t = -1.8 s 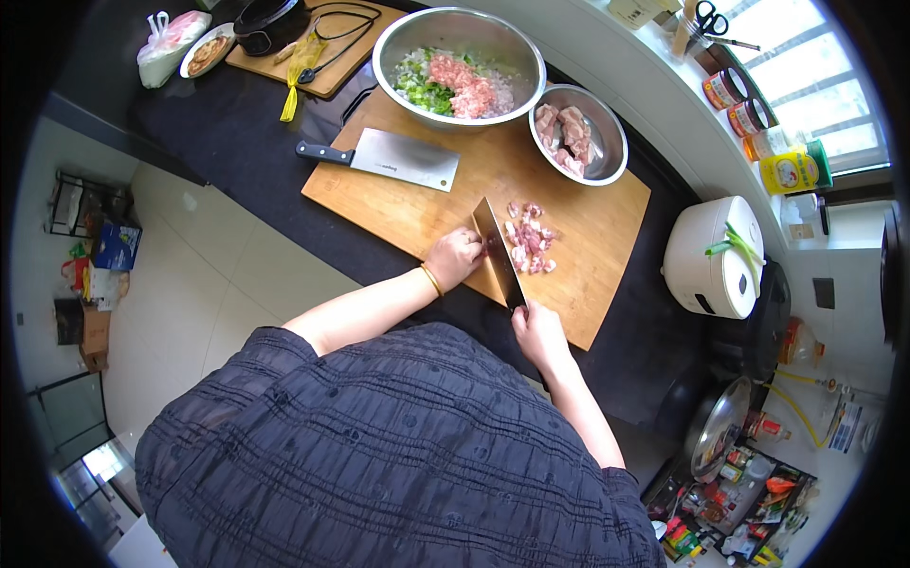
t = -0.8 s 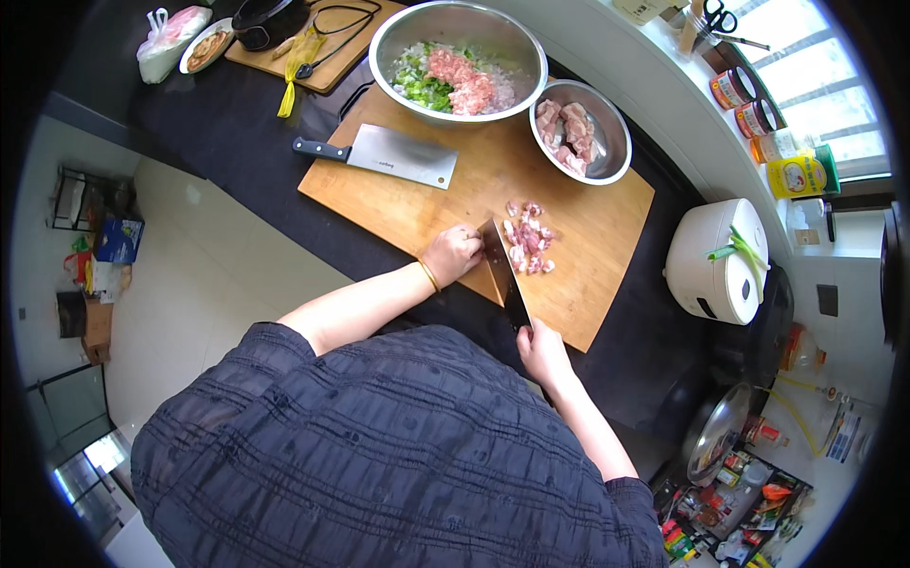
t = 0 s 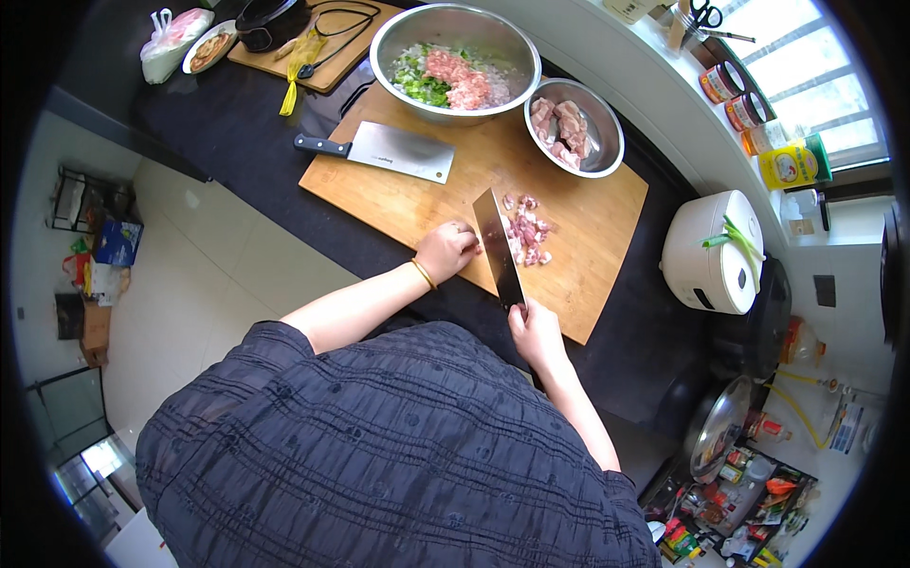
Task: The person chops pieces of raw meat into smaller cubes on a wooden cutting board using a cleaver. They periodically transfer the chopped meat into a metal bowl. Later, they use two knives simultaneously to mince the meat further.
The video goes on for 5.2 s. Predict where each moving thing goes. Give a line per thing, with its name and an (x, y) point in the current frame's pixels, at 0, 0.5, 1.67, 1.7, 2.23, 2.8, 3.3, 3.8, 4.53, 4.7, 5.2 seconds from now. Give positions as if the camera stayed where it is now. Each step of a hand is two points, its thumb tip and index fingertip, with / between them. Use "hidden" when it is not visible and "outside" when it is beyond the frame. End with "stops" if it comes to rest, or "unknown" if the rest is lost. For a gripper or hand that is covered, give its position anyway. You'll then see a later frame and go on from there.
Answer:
cleaver with brown wooden handle: (500, 256) (494, 253) (556, 230) (567, 235) (563, 255) (545, 251) (539, 279) (525, 293) (579, 265) (585, 273) (597, 287)
left hand: (478, 249)/(473, 243) (479, 250)/(474, 244) (505, 240)/(508, 236) (511, 238)/(515, 235) (515, 216)/(526, 213) (490, 226)/(496, 215) (533, 239)/(540, 234) (469, 206)/(462, 200) (550, 162)/(546, 157) (560, 135)/(560, 126) (561, 150)/(569, 141)
right hand: (514, 307)/(516, 310) (508, 302)/(512, 306) (558, 277)/(555, 281) (567, 279)/(564, 283) (562, 298)/(558, 306) (556, 302)/(560, 305) (562, 313)/(572, 305) (556, 336)/(568, 323) (579, 311)/(576, 328) (582, 320)/(578, 338) (590, 331)/(585, 349)

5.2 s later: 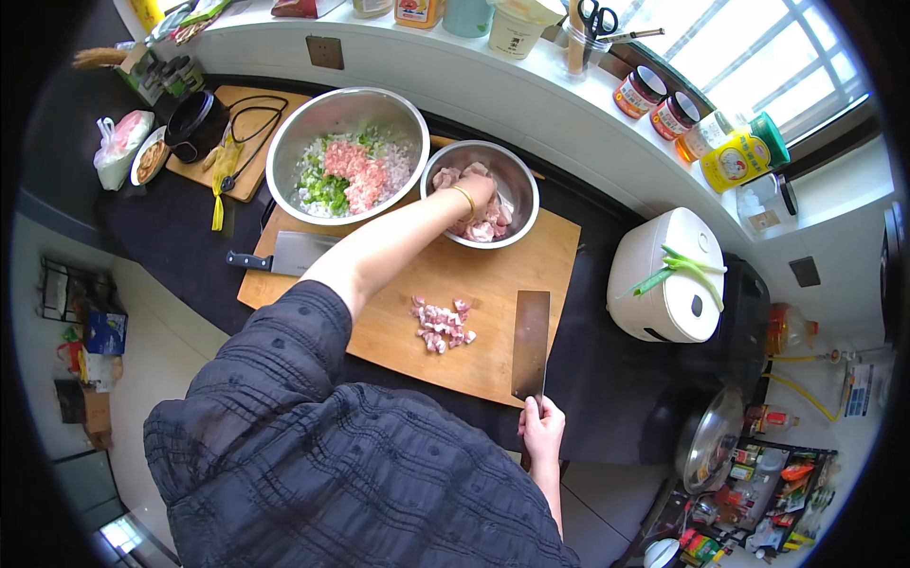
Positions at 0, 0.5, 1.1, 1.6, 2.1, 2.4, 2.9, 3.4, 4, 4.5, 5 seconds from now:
cleaver with brown wooden handle: (530, 352) (525, 344) (520, 346) (488, 344) (508, 372) (517, 365) (507, 365) (506, 350) (451, 343) (442, 342) (460, 326)
chunk of raw pork: hidden hidden (474, 178) (408, 326) stops
fatty chunk of raw pork: hidden hidden hidden hidden hidden hidden hidden (467, 172) (381, 293) (376, 306) (376, 306)
left hand: (479, 212)/(487, 200) (478, 199)/(483, 190) (482, 176)/(476, 172) (439, 256)/(430, 251) (464, 174)/(465, 169) (460, 162)/(460, 160) (468, 187)/(472, 175) (477, 172)/(477, 169) (392, 294)/(391, 277) (414, 340)/(408, 327) (412, 326)/(407, 304)
right hand: (529, 397)/(526, 415) (525, 391)/(523, 407) (520, 394)/(518, 412) (496, 394)/(495, 410) (508, 421)/(505, 435) (517, 416)/(514, 429) (508, 415)/(506, 430) (509, 398)/(509, 416) (468, 387)/(469, 402) (460, 388)/(466, 394) (471, 367)/(475, 375)

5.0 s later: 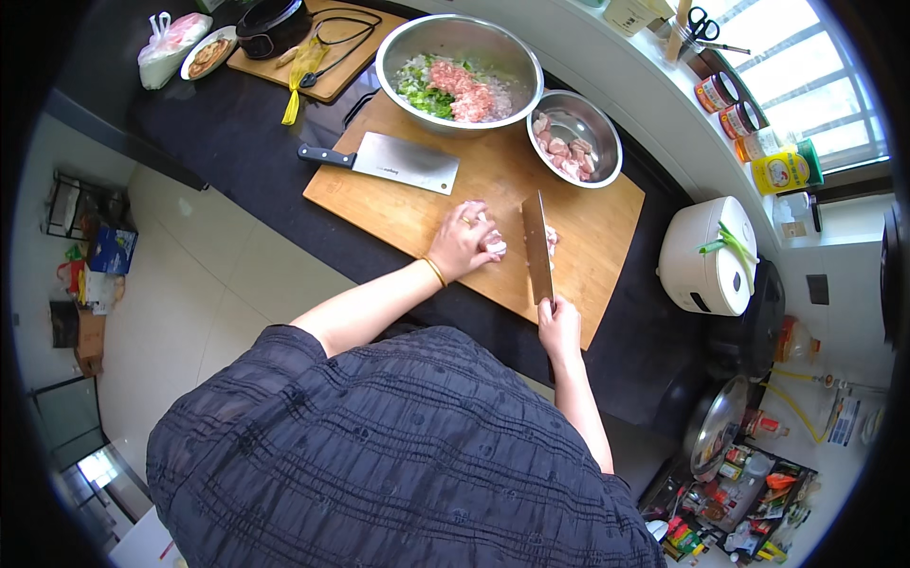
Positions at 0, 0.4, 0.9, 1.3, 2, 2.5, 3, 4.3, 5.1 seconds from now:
cleaver with brown wooden handle: (539, 257) (543, 264) (537, 276) (531, 266) (542, 251) (529, 269) (513, 231) (528, 272) (526, 280)
chunk of raw pork: (495, 246) (519, 253) (515, 255) (515, 256) (520, 254) (515, 254) (511, 256) stops
left hand: (493, 249)/(494, 226) (509, 263)/(514, 250) (504, 266)/(512, 257) (506, 267)/(519, 259) (510, 263)/(510, 256) stops
right hand: (545, 298)/(544, 308) (549, 312)/(544, 321) (549, 322)/(549, 330) (543, 307)/(545, 313) (553, 296)/(551, 302) (545, 312)/(547, 316) (525, 274)/(528, 273) (544, 319)/(546, 325) (543, 327)/(547, 331)

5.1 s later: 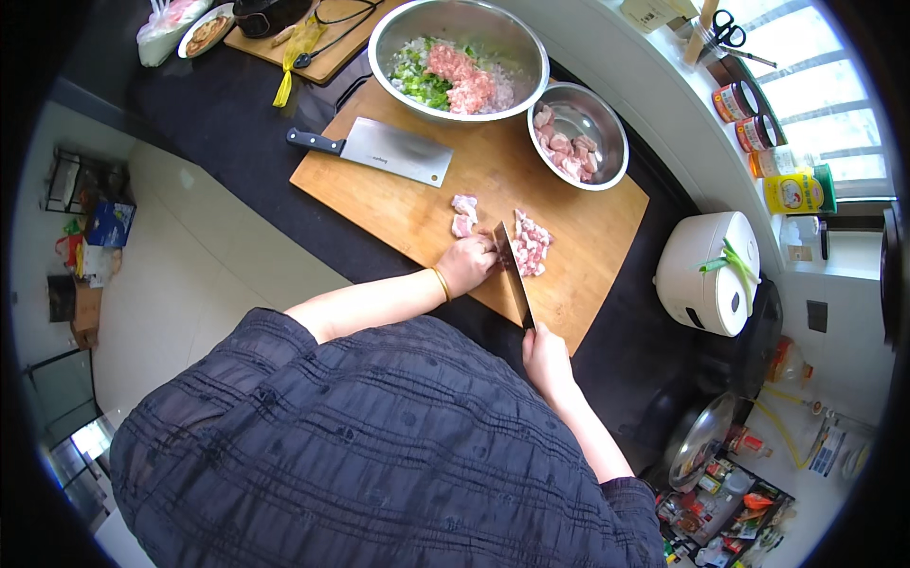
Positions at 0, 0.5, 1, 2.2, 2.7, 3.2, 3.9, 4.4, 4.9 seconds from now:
cleaver with brown wooden handle: (515, 281) (522, 244) (499, 223) (521, 274) (525, 281) (515, 272) (522, 275) (516, 276) (509, 249)
right hand: (528, 332)/(532, 335) (526, 281)/(526, 289) (503, 270)/(506, 270) (531, 320)/(533, 324) (540, 326)/(544, 332) (526, 314)/(529, 317) (533, 323)/(533, 328) (530, 325)/(534, 334) (524, 297)/(527, 302)

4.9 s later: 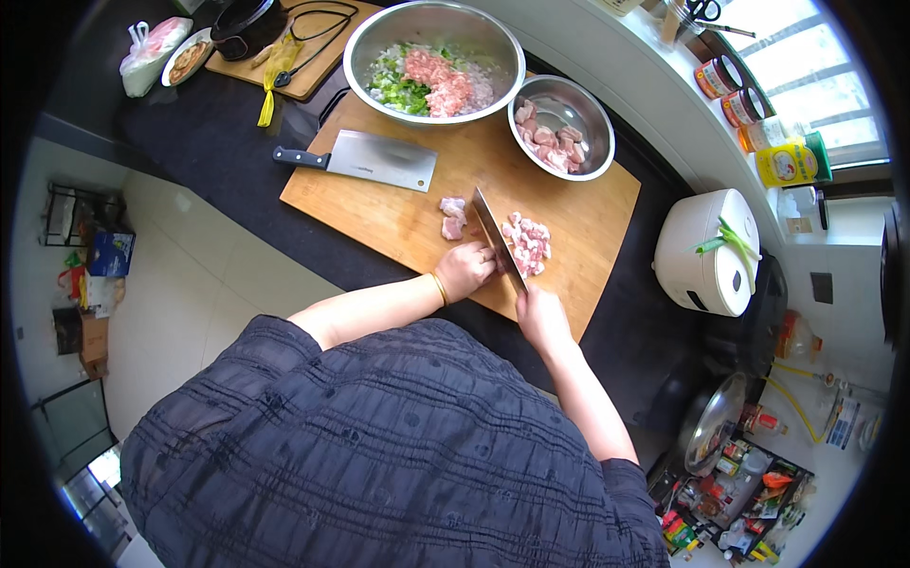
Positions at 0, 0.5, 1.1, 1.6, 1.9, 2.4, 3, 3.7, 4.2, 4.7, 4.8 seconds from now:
cleaver with brown wooden handle: (502, 247) (505, 260) (513, 280) (534, 230) (522, 261) (500, 244) (536, 274) (508, 283) (482, 219) (488, 229) (494, 234)
chunk of raw pork: (496, 261) (496, 260) (497, 265) (500, 259) (499, 259) (494, 262) (495, 267) (491, 262) (486, 257) (478, 231) (478, 233)
left hand: (491, 271)/(493, 266) (488, 271)/(489, 266) (489, 273)/(490, 266) (487, 269)/(492, 263) (485, 268)/(490, 262) (487, 270)/(489, 265) (485, 270)/(490, 264) (484, 270)/(485, 264) (483, 267)/(483, 262) (472, 245)/(472, 241) (472, 242)/(472, 238)
right hand: (521, 294)/(525, 298) (526, 308)/(530, 308) (530, 325)/(535, 329) (534, 270)/(534, 276) (536, 308)/(537, 312) (512, 287)/(517, 291) (539, 316)/(540, 319) (525, 329)/(529, 336) (500, 271)/(504, 273) (502, 273)/(507, 277) (507, 276)/(513, 282)

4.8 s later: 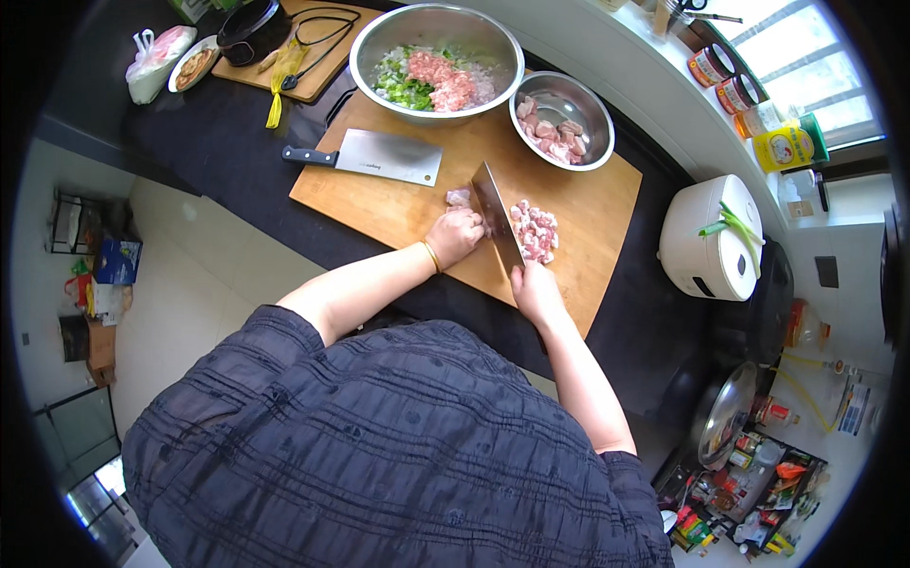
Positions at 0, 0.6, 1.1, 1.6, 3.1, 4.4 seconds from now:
cleaver with brown wooden handle: (500, 227) (498, 216) (523, 259) (491, 228) (506, 275) (497, 262)
chunk of raw pork: (485, 227) (486, 228) (494, 239) (487, 242) (487, 255) (483, 258)
left hand: (479, 236)/(478, 232) (480, 239)/(481, 234) (479, 250)/(482, 245) (483, 252)/(485, 244) (485, 262)/(483, 259) (479, 268)/(482, 261)
right hand: (515, 268)/(520, 274) (508, 258)/(513, 265) (536, 304)/(538, 311) (508, 275)/(514, 280) (526, 323)/(530, 327) (517, 307)/(521, 310)

